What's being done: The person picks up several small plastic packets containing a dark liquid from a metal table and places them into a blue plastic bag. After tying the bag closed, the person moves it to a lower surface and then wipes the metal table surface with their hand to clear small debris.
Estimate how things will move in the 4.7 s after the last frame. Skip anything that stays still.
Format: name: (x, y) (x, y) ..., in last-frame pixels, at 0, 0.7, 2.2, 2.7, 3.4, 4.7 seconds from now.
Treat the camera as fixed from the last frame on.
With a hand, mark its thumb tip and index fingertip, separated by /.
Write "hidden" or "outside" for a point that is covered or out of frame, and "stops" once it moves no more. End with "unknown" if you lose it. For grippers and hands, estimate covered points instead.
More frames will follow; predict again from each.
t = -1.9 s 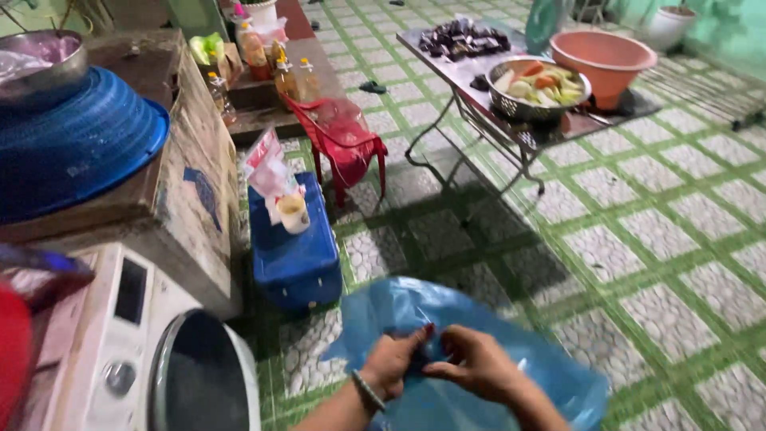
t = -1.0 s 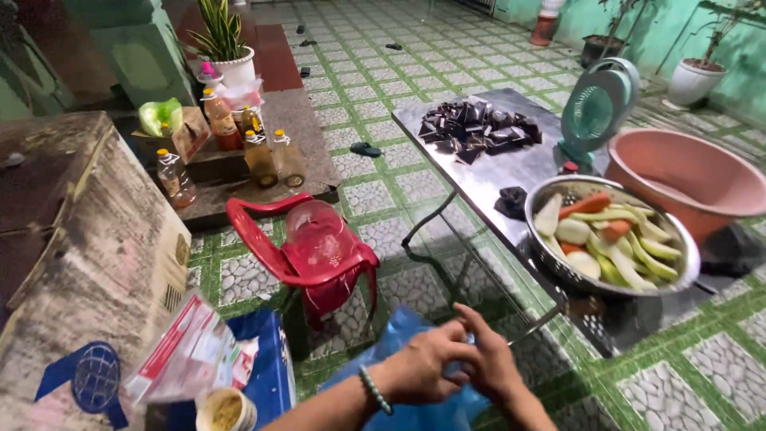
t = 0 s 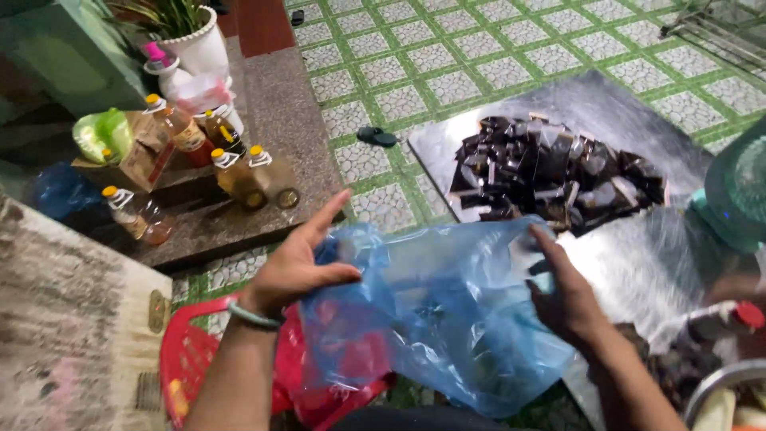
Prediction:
blue plastic bag: (437, 311) (411, 124) (630, 80) (631, 86) (638, 70) (632, 65)
dark sauce packets: hidden hidden (597, 145) (601, 170) (595, 78) hidden
left hand: (351, 279)/(350, 198) (337, 30)/(355, 39) (559, 80)/(576, 38) (560, 74)/(577, 38) stops
right hand: (530, 282)/(524, 235) (502, 130)/(491, 88) (577, 172)/(595, 163) (579, 199)/(613, 192) (619, 127)/(620, 130) (595, 106)/(593, 109)

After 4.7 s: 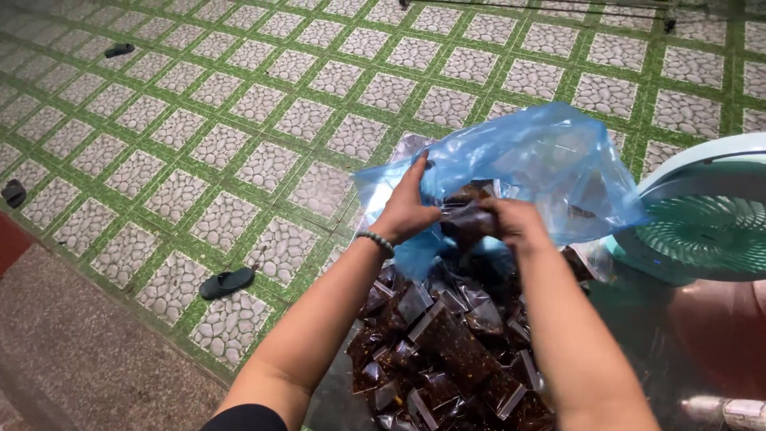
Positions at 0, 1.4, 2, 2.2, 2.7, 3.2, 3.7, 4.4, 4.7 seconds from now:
blue plastic bag: (509, 174) (521, 192) (521, 189) (520, 188) (518, 186) (518, 193) (510, 186) (504, 189) (499, 190)
dark sauce packet: (467, 219) (484, 202) (484, 202) (484, 202) (484, 202) (484, 202) (484, 202) hidden hidden
bunch of dark sauce packets: hidden (566, 284) (574, 291) (588, 272) (564, 290) (550, 281) (558, 255) (473, 220) (478, 182)
left hand: (437, 211)/(423, 154) (437, 205)/(418, 145) (441, 209)/(422, 147) (441, 209)/(424, 147) (438, 192)/(427, 128) (440, 202)/(429, 138) (441, 215)/(436, 149) (432, 213)/(428, 146) (433, 206)/(421, 139)
right hand: (479, 201)/(478, 202) (559, 300)/(562, 257) (586, 312)/(586, 270) (597, 284)/(587, 251) (547, 267)/(537, 258) (561, 299)/(556, 269) (565, 245)/(549, 241) (482, 250)/(473, 228) (483, 201)/(487, 184)

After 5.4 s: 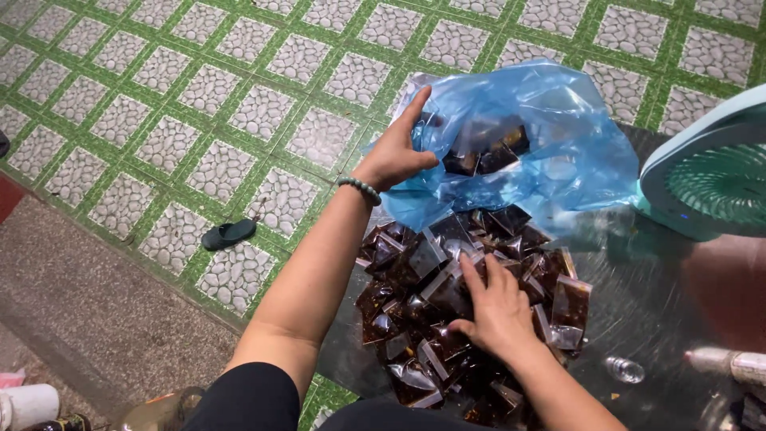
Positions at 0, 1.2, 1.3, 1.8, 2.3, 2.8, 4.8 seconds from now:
blue plastic bag: (515, 144) (504, 140) (508, 141) (514, 144) (516, 151) (507, 165) (486, 206)
large dark sauce packet: (457, 293) (434, 262) (446, 264) (486, 157) (488, 147) hidden hidden
large dark sauce packet: (570, 311) (570, 311) (570, 311) (570, 311) (587, 309) (613, 352) hidden
left hand: (431, 163)/(428, 86) (426, 160)/(424, 85) (425, 161)/(423, 87) (433, 164)/(438, 89) (424, 161)/(433, 86) (419, 153)/(429, 86) (430, 162)/(417, 165)
right hand: (459, 322)/(461, 253) (452, 278)/(440, 255) (472, 263)/(464, 241) (515, 182)/(522, 161) (590, 307)/(599, 284) (617, 344)/(600, 324) (437, 415)/(441, 381)

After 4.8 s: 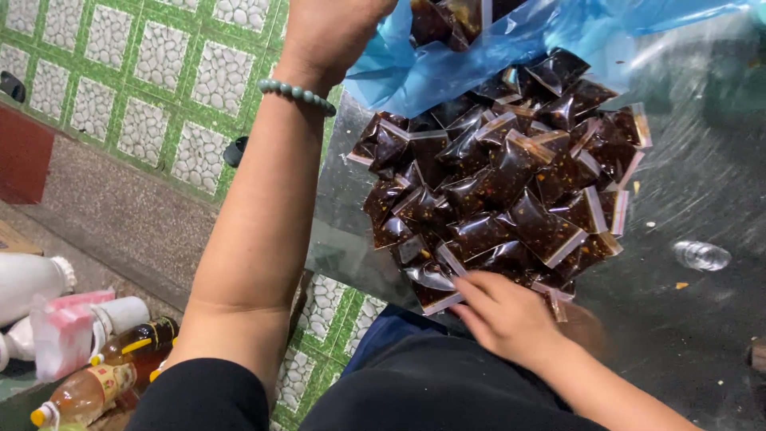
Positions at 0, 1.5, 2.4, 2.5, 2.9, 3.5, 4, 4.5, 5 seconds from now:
blue plastic bag: (491, 42) outside outside outside outside outside outside outside outside
handful of small sauce packets: hidden hidden hidden hidden (563, 70) (749, 69) (700, 60) (726, 106) (618, 11)
left hand: outside/(382, 1) outside outside outside outside outside outside outside outside
right hand: (455, 312)/(456, 278) (500, 165)/(511, 114) (519, 63)/(532, 32) (494, 87)/(525, 36) (540, 113)/(554, 75) (723, 89)/(718, 70) (626, 151)/(674, 58) (717, 129)/(714, 101) (644, 40)/(594, 15)

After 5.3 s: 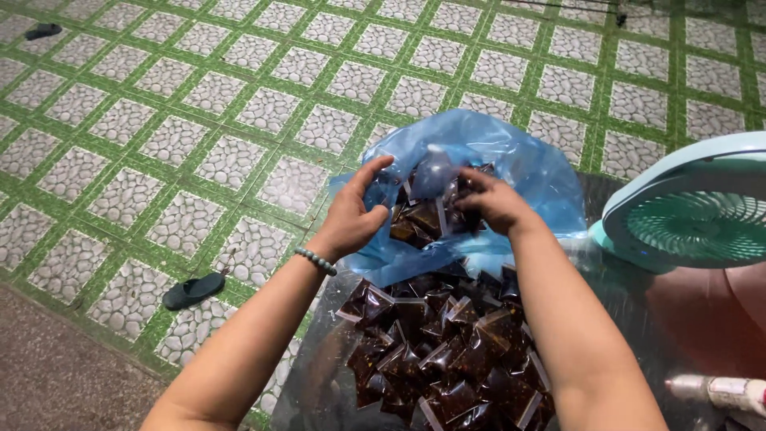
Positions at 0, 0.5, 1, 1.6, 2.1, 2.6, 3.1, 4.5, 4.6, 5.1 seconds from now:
blue plastic bag: (467, 186) (464, 181) (473, 189) (472, 183) (468, 177) (477, 182) (470, 179) (449, 192) (452, 189) (465, 182)
handful of small sauce packets: (457, 204) (431, 199) (431, 199) (431, 199) hidden hidden hidden hidden hidden hidden
handful of small sauce packets: hidden hidden hidden (527, 296) (567, 302) (525, 295) (523, 318) (448, 197) (448, 189) (433, 187)
left hand: (379, 207)/(390, 159) (378, 199)/(388, 150) (384, 201)/(391, 150) (391, 198)/(398, 149) (391, 200)/(399, 151) (394, 203)/(403, 155) (394, 200)/(403, 153) (380, 203)/(385, 154) (379, 202)/(385, 153) (392, 200)/(398, 151)
right hand: (463, 204)/(455, 173) (519, 270)/(527, 268) (506, 269)/(524, 255) (537, 321)/(521, 278) (567, 309)/(564, 279) (520, 316)/(528, 280) (527, 332)/(511, 309) (466, 158)/(463, 153) (471, 142)/(469, 139) (496, 270)/(488, 261)

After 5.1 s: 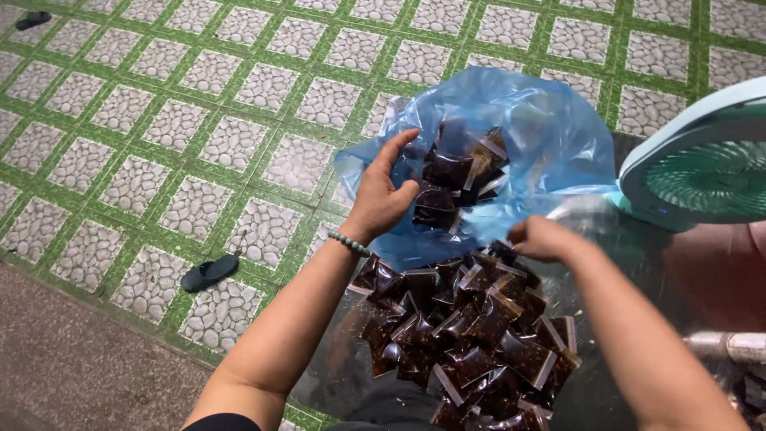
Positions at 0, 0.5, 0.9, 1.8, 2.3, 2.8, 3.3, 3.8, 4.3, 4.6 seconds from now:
blue plastic bag: (485, 162) (487, 166) (494, 159) (492, 158) (493, 159) (491, 157) (470, 159) (477, 155) (473, 160) (474, 161)
handful of small sauce packets: hidden (536, 249) (526, 287) (566, 277) (564, 278) (557, 276) (481, 167) (461, 164) hidden hidden
small dark sauce packet: hidden hidden hidden hidden hidden hidden (524, 299) (522, 301) (524, 284) (552, 310)
left hand: (409, 183)/(415, 132) (408, 181)/(414, 130) (411, 179)/(417, 127) (418, 180)/(424, 129) (421, 188)/(437, 137) (416, 185)/(431, 136) (411, 186)/(428, 137) (412, 187)/(430, 138) (417, 190)/(437, 143) (418, 191)/(437, 142)
right hand: (512, 251)/(503, 242) (549, 258)/(533, 239) (508, 280)/(506, 237) (580, 285)/(584, 270) (564, 304)/(582, 271) (560, 295)/(557, 256) (494, 183)/(504, 159) (526, 309)/(521, 290) (511, 291)/(529, 266) (538, 318)/(542, 305)

